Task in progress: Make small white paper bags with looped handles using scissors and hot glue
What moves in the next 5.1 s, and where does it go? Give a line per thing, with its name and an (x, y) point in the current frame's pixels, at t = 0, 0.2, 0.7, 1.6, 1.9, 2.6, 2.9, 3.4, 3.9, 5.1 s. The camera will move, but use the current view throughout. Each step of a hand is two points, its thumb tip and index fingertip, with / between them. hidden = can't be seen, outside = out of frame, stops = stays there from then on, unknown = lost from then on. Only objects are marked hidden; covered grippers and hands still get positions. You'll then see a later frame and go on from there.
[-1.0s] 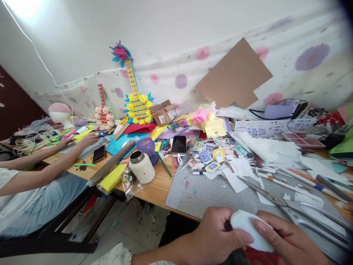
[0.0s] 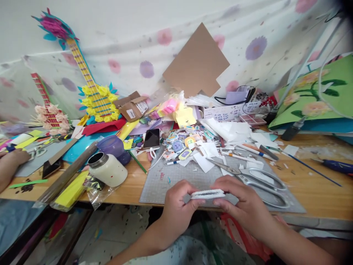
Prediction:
round white paper pad: (208, 195) (209, 198) (213, 204) (211, 203) (211, 206) (212, 204) (207, 194) (207, 197) (205, 199) (201, 193)
left hand: (203, 197)/(200, 199) (205, 200)/(205, 195) (210, 204)/(212, 202) (209, 205)/(206, 205) (210, 208)/(202, 212) (214, 211)/(204, 213) (207, 200)/(199, 201) (207, 201)/(200, 203) (203, 201)/(195, 206) (197, 195)/(194, 194)
right hand: (216, 198)/(212, 194) (219, 199)/(212, 193) (218, 205)/(212, 202) (211, 205)/(211, 208) (209, 208)/(209, 211) (207, 207)/(213, 213) (206, 199)/(207, 202) (208, 199)/(211, 210) (207, 200)/(211, 214) (208, 192)/(211, 200)

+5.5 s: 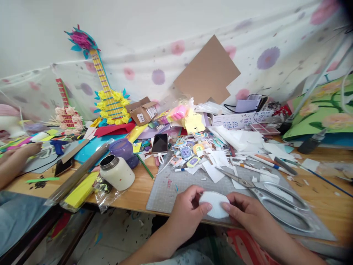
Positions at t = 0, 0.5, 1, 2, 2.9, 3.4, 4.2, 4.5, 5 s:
round white paper pad: (215, 204) (197, 181) (222, 149) (213, 150) (211, 193) stops
large silver scissors: (252, 185) (252, 185) (252, 185) (278, 184) (271, 178) stops
large white embossed paper sheet: (238, 139) (238, 139) (238, 139) (238, 139) (238, 139) (238, 139) (225, 126) (225, 130) (203, 149)
left hand: (209, 206)/(207, 200) (195, 179)/(192, 173) (216, 150)/(209, 144) (206, 147)/(205, 147) (215, 178)/(214, 182) (216, 174)/(216, 177) (213, 158)/(214, 159) (202, 141)/(207, 143) (202, 143)/(208, 141)
right hand: (220, 202)/(225, 213) outside unknown

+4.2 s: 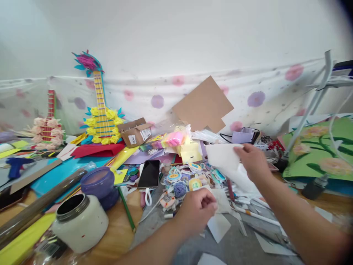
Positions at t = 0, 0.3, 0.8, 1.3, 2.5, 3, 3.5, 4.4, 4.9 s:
large white embossed paper sheet: (226, 160) (230, 169) (207, 193) (224, 212) (217, 152) (209, 162) stops
left hand: (217, 207)/(217, 207) (203, 182)/(209, 183) (203, 183)/(209, 181) (217, 196)/(218, 199) (242, 250)/(245, 253) (243, 250)/(245, 256) (241, 249)/(241, 252) (235, 245)/(238, 248) (232, 233)/(231, 238)
right hand: (229, 149)/(229, 148) (235, 162)/(229, 161) (224, 198)/(221, 197) (222, 194)/(222, 198) (227, 157)/(227, 155) (242, 169)/(241, 162) (230, 177)/(228, 170) (262, 178)/(260, 176) (262, 190)/(258, 185)

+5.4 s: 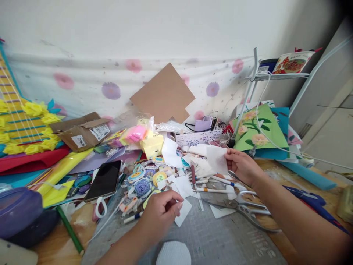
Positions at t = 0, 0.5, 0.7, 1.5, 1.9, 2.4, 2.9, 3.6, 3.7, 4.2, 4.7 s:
small square white paper piece: (217, 159) (183, 198) (175, 193) (174, 192) (175, 189) (180, 202) (180, 221) (178, 207) (174, 211) (175, 196) (181, 202)
notched white paper scrap: hidden hidden hidden (221, 153) (216, 166) (206, 173) (177, 198) (182, 190) (180, 189) (185, 192) (185, 198)
left hand: (182, 202)/(183, 204) (180, 194)/(181, 190) (173, 186)/(173, 183) (171, 183)/(171, 181) (172, 185)/(174, 180) (176, 193)/(177, 193) (176, 204)/(177, 206) (175, 193)/(185, 193) (174, 191)/(183, 188) (171, 192)/(175, 192) (163, 181)/(183, 184)
right hand: (220, 153)/(218, 155) (200, 175)/(199, 178) (215, 165)/(213, 162) (223, 149)/(221, 148) (219, 155)/(217, 154) (209, 168)/(209, 171) (188, 197)/(191, 210) (182, 184)/(185, 190) (183, 186)/(184, 190) (197, 190)/(194, 188) (198, 192)/(193, 194)

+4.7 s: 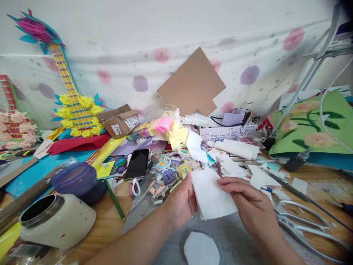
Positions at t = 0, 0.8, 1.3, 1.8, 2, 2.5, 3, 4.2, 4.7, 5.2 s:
large white embossed paper sheet: (196, 146) (196, 146) (196, 146) (196, 146) (196, 146) (202, 142) (205, 201) (245, 264) (230, 256) (229, 253)
small square white paper piece: (210, 197) (208, 199) (211, 205) (251, 165) (251, 166) (252, 169) (252, 172) stops
notched white paper scrap: (214, 194) (210, 196) (211, 202) (253, 165) (253, 167) (254, 170) (254, 174) stops
left hand: (192, 173)/(212, 179) (211, 191)/(216, 184) (215, 198)/(220, 192) (190, 173)/(193, 177) (174, 162)/(176, 165) (162, 156)/(164, 159) (198, 183)/(208, 177) (222, 236)/(219, 231) (233, 227)/(232, 241) (230, 217)/(230, 231)
right hand: (229, 190)/(224, 191) (221, 189)/(219, 176) (210, 195)/(212, 197) (261, 152)/(260, 154) (230, 155)/(230, 151) (200, 140)/(202, 138) (232, 230)/(212, 225) (277, 214)/(275, 220) (253, 232)/(247, 224) (264, 237)/(251, 230)

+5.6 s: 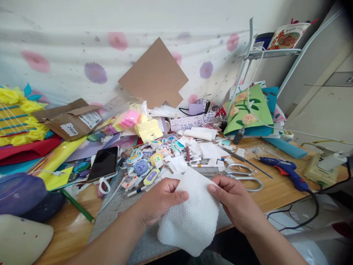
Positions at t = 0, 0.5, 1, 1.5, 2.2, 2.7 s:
large white embossed paper sheet: (190, 212) (191, 211) (193, 220) (190, 199) (177, 166) (165, 159)
left hand: (190, 194)/(196, 197) (188, 191)/(195, 192) (194, 204)/(197, 206) (152, 167)/(181, 171) (171, 165)/(162, 153) (157, 159)/(159, 150)
right hand: (210, 184)/(211, 192) (235, 170)/(231, 168) (222, 187)/(207, 179) (214, 171)/(216, 178) (226, 170)/(221, 164) (251, 185)/(228, 170)

